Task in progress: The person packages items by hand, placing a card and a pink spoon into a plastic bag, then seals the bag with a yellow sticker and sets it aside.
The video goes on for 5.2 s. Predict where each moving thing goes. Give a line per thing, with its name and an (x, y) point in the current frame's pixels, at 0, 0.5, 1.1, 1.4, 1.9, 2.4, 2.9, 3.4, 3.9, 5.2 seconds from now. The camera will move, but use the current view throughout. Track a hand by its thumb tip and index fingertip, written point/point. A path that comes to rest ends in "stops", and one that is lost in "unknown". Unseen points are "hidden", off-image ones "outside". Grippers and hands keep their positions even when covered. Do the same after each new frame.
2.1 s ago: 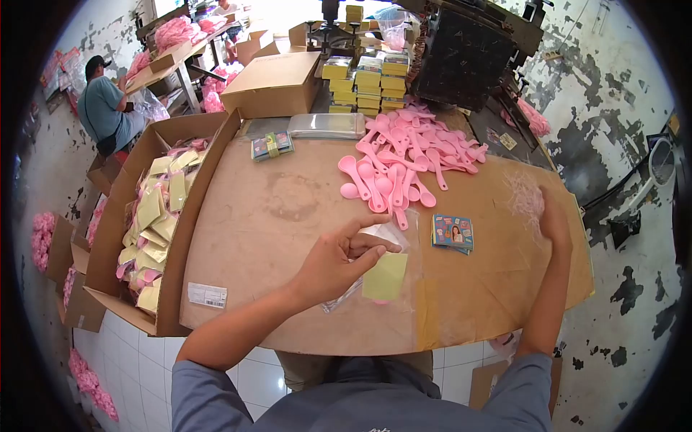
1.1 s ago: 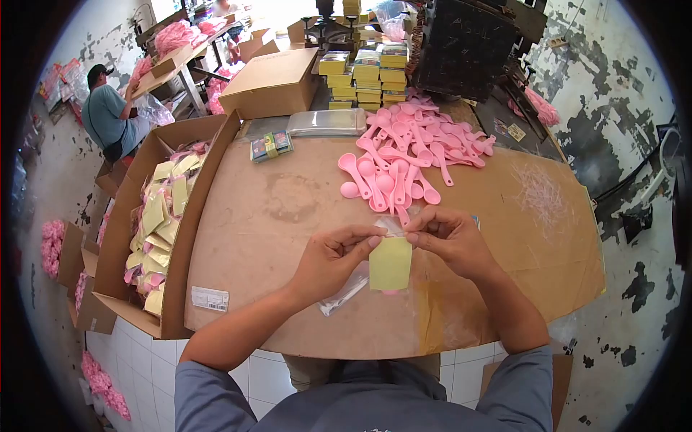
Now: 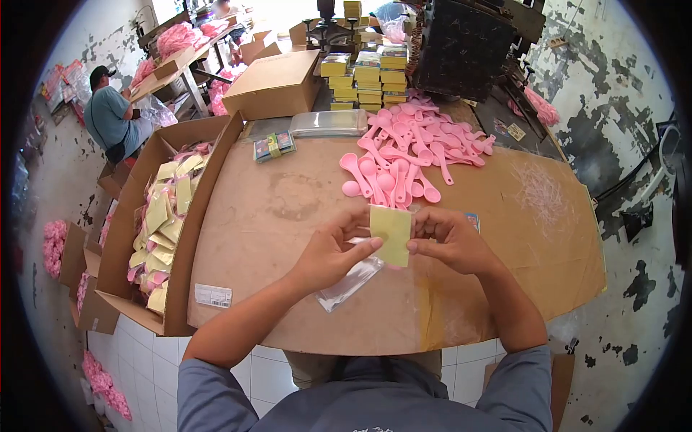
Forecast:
clear bag with card and pink spoon: (390, 237) (169, 166) hidden hidden hidden hidden hidden hidden hidden hidden
blue picture card with yellow back: (474, 221) (455, 228) (457, 222) (451, 224) (414, 268) (405, 255) (412, 237) (377, 246) (365, 254) (374, 282)
clear plastic bag: hidden (356, 261) (365, 261) (363, 260) (360, 262) (339, 266) (360, 267) (363, 263) (358, 264) (362, 283)
pink plastic spoon: (442, 163) (442, 163) (442, 163) (442, 163) (442, 163) (442, 163) (442, 163) (442, 163) (441, 160) (368, 280)
left hand: (378, 234)/(384, 219) (312, 187)/(314, 169) (360, 240)/(355, 231) (361, 237)/(361, 222) (361, 234)/(361, 226) (351, 226)/(356, 206) (375, 245)/(374, 218) (377, 246)/(377, 217) (374, 242)/(376, 234) (383, 255)/(394, 245)
right hand: (411, 246)/(407, 234) (468, 224)/(467, 205) (473, 218)/(473, 211) (467, 217)/(465, 212) (426, 256)/(417, 247) (417, 247)/(409, 238) (424, 229)/(418, 212) (407, 246)/(403, 233) (448, 174)/(453, 161) (399, 265)/(355, 225)

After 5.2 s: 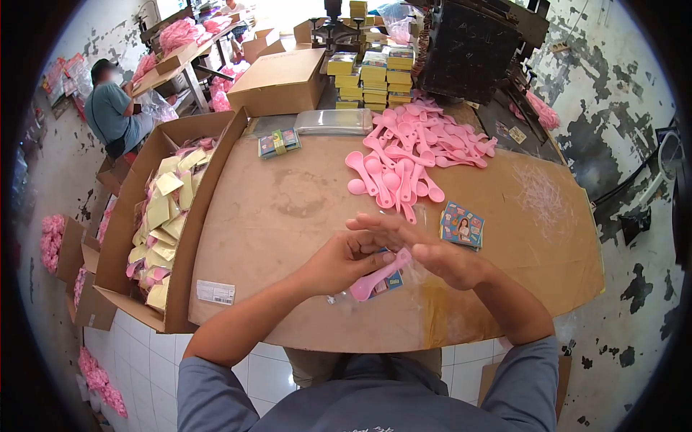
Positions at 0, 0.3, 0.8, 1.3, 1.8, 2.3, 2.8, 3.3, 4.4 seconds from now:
blue picture card with yellow back: (383, 279) (369, 287) (375, 282) (381, 275) (380, 279) (377, 289) (374, 286) (372, 292) (385, 265)
clear plastic bag: (373, 279) (367, 281) (398, 243) (381, 270) (378, 277) (376, 286) (375, 284) (371, 290) (385, 265)
pink plastic spoon: (379, 275) (365, 281) (400, 246) (367, 300) (357, 304) (355, 317) (351, 317) (347, 321) (390, 296)
left hand: (391, 251)/(401, 243) (385, 256)/(397, 255) (384, 256)/(402, 234) (374, 248)/(384, 222) (380, 255)/(385, 212) (379, 260)/(391, 224) (380, 257)/(395, 219) (381, 261)/(397, 222) (373, 232)/(380, 206)
right hand: (410, 261)/(366, 221) (409, 262)/(397, 246) (413, 233)/(410, 224) (404, 224)/(398, 210) (398, 228)/(397, 210) (403, 236)/(402, 226) (433, 235)/(437, 223) (404, 236)/(408, 226) (496, 207)/(494, 196)

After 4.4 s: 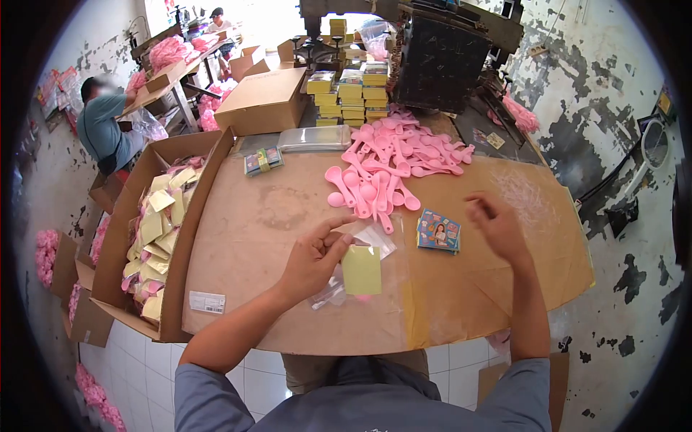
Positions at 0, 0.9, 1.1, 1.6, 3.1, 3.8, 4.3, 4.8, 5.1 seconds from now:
blue picture card with yellow back: (361, 270) (371, 270) (370, 271) (370, 266) (369, 244) hidden hidden hidden hidden
clear plastic bag: (361, 270) (371, 270) (370, 271) (370, 268) (369, 246) hidden hidden hidden hidden
pink plastic spoon: (364, 297) (374, 296) (371, 298) (370, 294) (369, 274) hidden hidden hidden hidden
blue picture card with yellow back: (438, 231) (438, 231) (438, 231) (438, 231) (438, 231) (435, 232) (437, 233) (417, 231) (393, 229)
left hand: (348, 239)/(354, 216) (356, 245)/(362, 243) (357, 247)/(363, 243) (354, 245)/(361, 241) (353, 235)/(357, 224) (340, 238)/(330, 220) (348, 244)/(342, 233) (346, 238)/(345, 220) (352, 241)/(349, 221)
right hand: (467, 211)/(466, 201) (382, 246)/(375, 242) (381, 248)/(377, 244) (383, 243)/(376, 238) (384, 252)/(377, 234) (437, 219)/(438, 201) (443, 233)/(444, 221) (425, 225)/(422, 214) (400, 222)/(397, 212)

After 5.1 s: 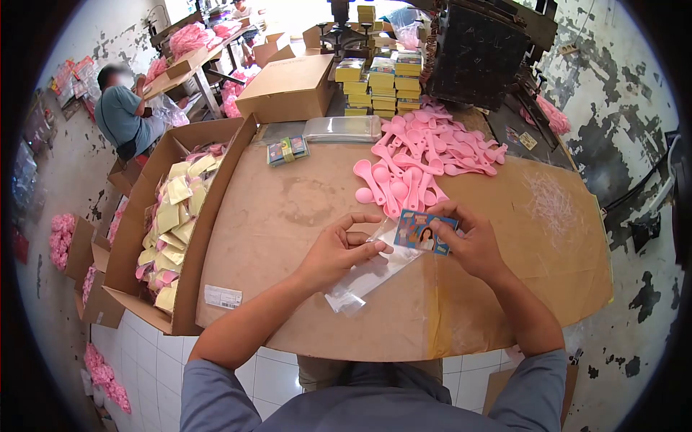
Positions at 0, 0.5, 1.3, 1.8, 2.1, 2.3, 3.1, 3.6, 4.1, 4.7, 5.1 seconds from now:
blue picture card with yellow back: (425, 233) (403, 263) (374, 270) (373, 262) (374, 271) (373, 272) (383, 290) (386, 293) (390, 298) (380, 304) (384, 289)
clear plastic bag: (362, 272) (377, 279) (370, 275) (367, 269) (370, 274) (369, 275) (375, 289) (417, 265) (391, 289) (380, 300) (385, 285)
pink plastic spoon: (413, 210) (413, 210) (414, 209) (428, 218) (418, 238) (420, 233) (378, 287) (427, 288) (392, 307) (353, 325) (374, 312)
left hand: (382, 244)/(378, 221) (391, 266)/(393, 238) (383, 254)/(387, 237) (378, 243)/(382, 226) (380, 249)/(385, 231) (381, 252)/(387, 237) (391, 261)/(400, 253) (394, 277)/(407, 246) (392, 273)/(403, 245) (390, 278)/(399, 240) (387, 262)/(393, 233)
right hand: (433, 226)/(430, 215) (408, 254)/(402, 237) (418, 237)/(413, 221) (453, 219)/(448, 213) (451, 225)/(442, 225) (454, 223)/(445, 222) (419, 267)/(396, 228) (433, 272)/(430, 266) (414, 249)/(416, 235) (411, 238)/(412, 229) (555, 218)/(548, 203)

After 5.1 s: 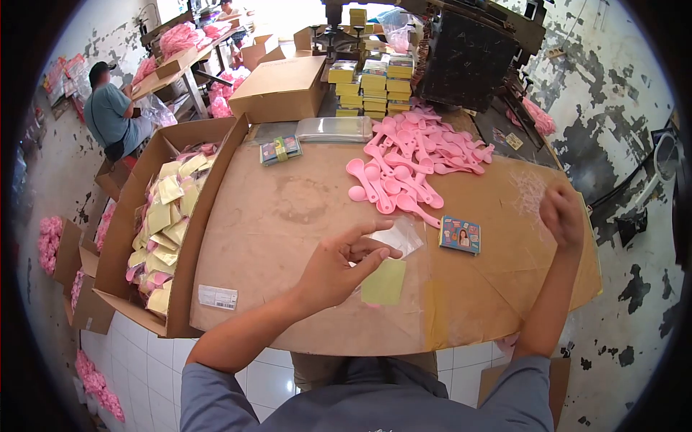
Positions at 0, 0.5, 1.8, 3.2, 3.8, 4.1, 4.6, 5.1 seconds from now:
blue picture card with yellow back: (384, 281) (390, 267) (394, 270) hidden hidden hidden hidden hidden
pink plastic spoon: (374, 305) (385, 292) (391, 298) hidden hidden hidden hidden hidden
blue picture card with yellow back: (460, 234) (460, 234) (460, 234) (459, 233) (459, 223) (395, 271) (397, 261) (401, 259)
clear plastic bag: hidden hidden hidden (373, 259) (368, 261) (360, 266) (349, 261) (353, 264)
left hand: (386, 254)/(390, 227) (384, 244)/(390, 235) (378, 251)/(387, 245) (366, 245)/(359, 228) (360, 239)/(360, 228) (359, 240)/(359, 234) (349, 227)/(360, 213) (358, 229)/(356, 220)
right hand: (543, 212)/(536, 198) (428, 253)/(421, 226) (412, 248)/(404, 240) (465, 237)/(464, 222) (469, 220)/(467, 211) (405, 265)/(402, 258) (402, 261)/(400, 249) (400, 260)/(399, 250)

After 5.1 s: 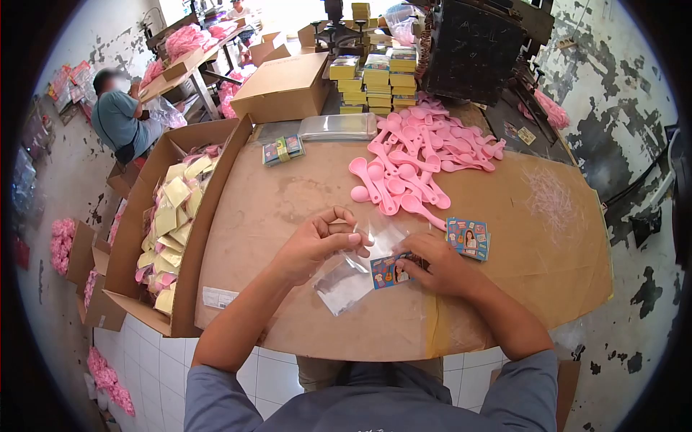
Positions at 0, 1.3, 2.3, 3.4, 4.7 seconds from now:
blue picture card with yellow back: (393, 270) (385, 250) (362, 264) (370, 289) (357, 299)
clear plastic bag: (348, 270) (361, 273) (359, 270) (364, 290) (361, 291)
pink plastic spoon: (421, 210) (421, 210) (410, 219) (383, 284) hidden
left hand: (354, 234)/(354, 224) (378, 256)/(378, 235) (374, 251)/(376, 236) (387, 275)/(396, 257) (373, 268)/(373, 231)
right hand: (401, 265)/(401, 255) (408, 251)/(410, 236) (423, 228)/(424, 215) (405, 271)/(388, 239) (381, 247)/(375, 232)

